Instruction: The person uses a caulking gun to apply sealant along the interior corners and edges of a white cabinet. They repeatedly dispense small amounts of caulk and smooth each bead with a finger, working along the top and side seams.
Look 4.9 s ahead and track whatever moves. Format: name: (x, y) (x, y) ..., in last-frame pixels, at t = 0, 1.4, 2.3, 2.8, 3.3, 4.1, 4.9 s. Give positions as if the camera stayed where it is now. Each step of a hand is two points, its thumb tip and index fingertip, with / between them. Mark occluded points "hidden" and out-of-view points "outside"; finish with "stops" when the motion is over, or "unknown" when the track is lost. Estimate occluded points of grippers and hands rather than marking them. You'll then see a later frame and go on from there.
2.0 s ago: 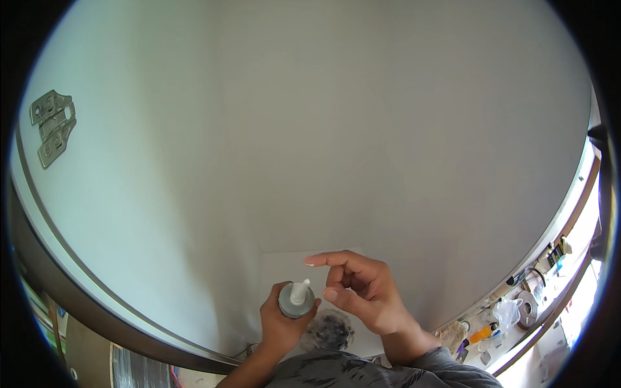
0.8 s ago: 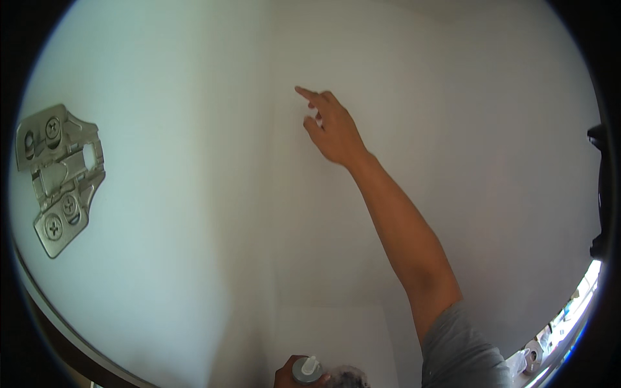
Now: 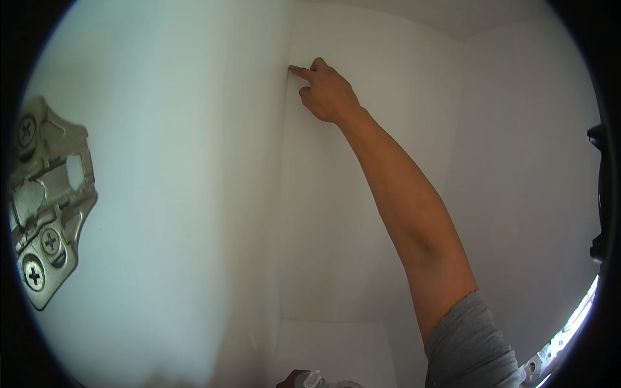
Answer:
grey caulking gun with sealant tube: (310, 381) outside hidden hidden hidden hidden outside
left hand: outside/(313, 374) outside/(321, 379) outside outside outside outside outside
right hand: (308, 91)/(296, 70) (312, 122)/(299, 92) (283, 218)/(284, 194) outside outside outside outside

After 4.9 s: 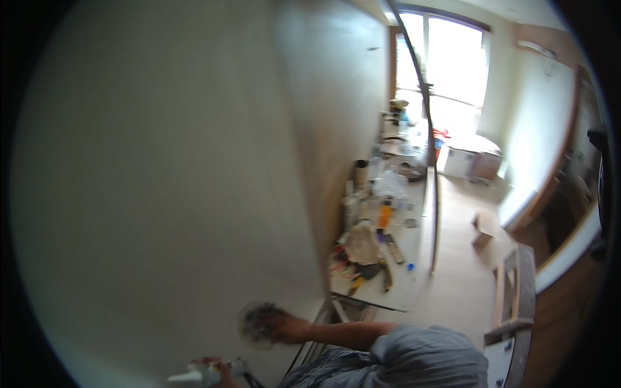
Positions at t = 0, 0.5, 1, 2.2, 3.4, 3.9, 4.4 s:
grey caulking gun with sealant tube: (212, 374) (210, 370) (204, 363) (175, 305) (179, 314) (164, 323) (167, 348)
left hand: (223, 359)/(203, 357) (228, 354)/(205, 355) (221, 347)/(201, 348) (169, 289)/(148, 285) (173, 297)/(155, 296) (178, 303)/(164, 310) (177, 332)/(163, 337)
right hand: (274, 343)/(264, 336) (274, 318)/(269, 314) (275, 323)/(276, 317) (255, 334)/(235, 342) (260, 317)/(274, 331) (252, 309)/(267, 320) (114, 336)/(91, 311)

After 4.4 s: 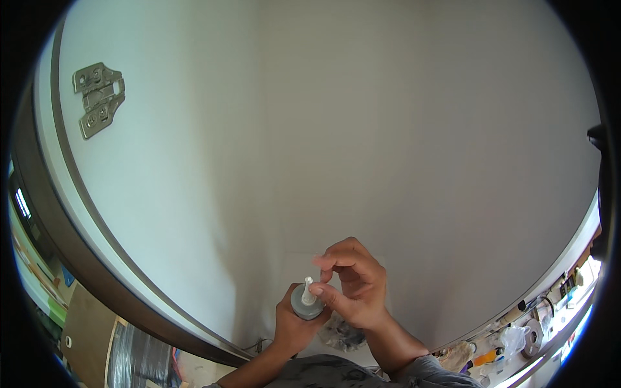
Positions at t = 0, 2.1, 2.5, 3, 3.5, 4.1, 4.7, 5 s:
grey caulking gun with sealant tube: (308, 303) (288, 275) (289, 276) (288, 277) (290, 286) (304, 283) (329, 278) (319, 278)
left hand: (331, 306)/(313, 294) (307, 282)/(296, 275) (307, 283)/(295, 275) (305, 284)/(293, 277) (308, 292)/(295, 282) (319, 290)/(308, 273) (343, 282)/(333, 279) (335, 281)/(326, 277)
right hand: (310, 288)/(316, 260) (280, 72)/(269, 55) (280, 85)/(266, 70) (283, 105)/(265, 92) (289, 59)/(273, 35) (292, 104)/(281, 81) (309, 168)/(299, 155) (333, 275)/(336, 271)

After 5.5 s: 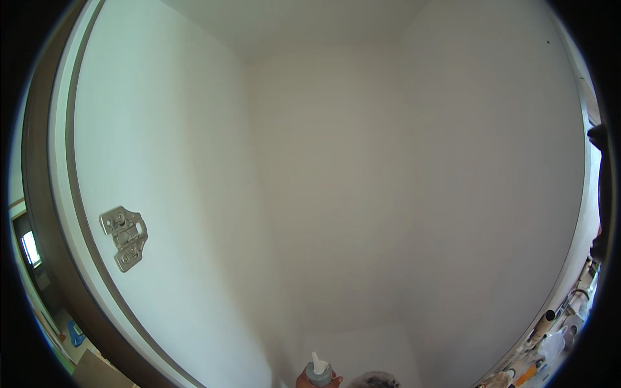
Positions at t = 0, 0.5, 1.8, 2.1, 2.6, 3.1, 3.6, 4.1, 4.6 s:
grey caulking gun with sealant tube: (318, 373) (315, 371) (337, 347) (340, 343) (339, 347) (338, 353) (330, 349) (322, 364) (319, 359)
left hand: (337, 375)/(328, 371) (334, 375)/(323, 368) (358, 342)/(342, 326) (361, 339)/(346, 324) (359, 342)/(342, 329) (357, 346)/(341, 333) (361, 350)/(343, 342) (348, 365)/(332, 352) (344, 358)/(325, 351)
right hand: outside outside/(360, 382) outside outside outside outside (371, 365)/(377, 356) (312, 334)/(308, 316) (319, 329)/(307, 305)

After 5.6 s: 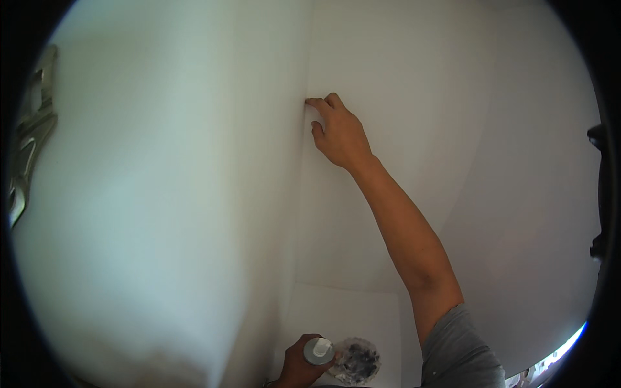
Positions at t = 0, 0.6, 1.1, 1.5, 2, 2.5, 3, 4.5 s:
grey caulking gun with sealant tube: (318, 351) (320, 355) (326, 354) (340, 357) (346, 362) (337, 358) (335, 366) (399, 355)
left hand: (340, 355)/(323, 342) (341, 358)/(325, 342) (354, 358)/(333, 336) (379, 360)/(352, 340) (385, 364)/(358, 340) (374, 366)/(346, 350) (378, 368)/(359, 356) (485, 353)/(460, 308)
right hand: (321, 125)/(313, 106) (331, 126)/(313, 101) (334, 125)/(311, 103) (352, 18)/outside (336, 84)/(319, 44) (346, 260)/(342, 241) (365, 385)/(371, 384) outside

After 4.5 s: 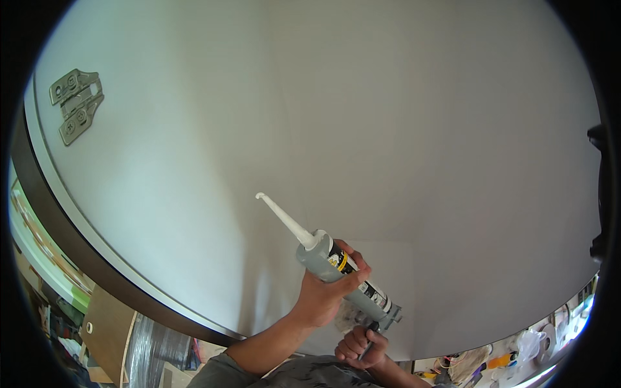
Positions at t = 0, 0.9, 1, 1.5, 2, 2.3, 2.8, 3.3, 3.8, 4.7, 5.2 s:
grey caulking gun with sealant tube: (340, 275) (318, 305) (318, 303) (313, 296) (312, 303) (313, 304) (314, 307) (314, 310) (312, 311) (303, 310) (303, 302)
left hand: (364, 275)/(349, 249) (345, 315)/(332, 294) (344, 313)/(331, 294) (332, 303)/(316, 290) (333, 306)/(319, 292) (332, 309)/(319, 293) (334, 311)/(319, 297) (334, 313)/(320, 299) (333, 314)/(318, 300) (327, 313)/(311, 299) (326, 308)/(312, 297)
right hand: (371, 330)/(362, 343) (312, 296)/(307, 276) (312, 292)/(306, 277) (317, 199)/(303, 169) (303, 115)/(292, 99) (301, 114)/(286, 96) (302, 127)/(286, 100) (305, 144)/(289, 120) (310, 179)/(292, 156) (303, 183)/(285, 149) (344, 296)/(341, 285)

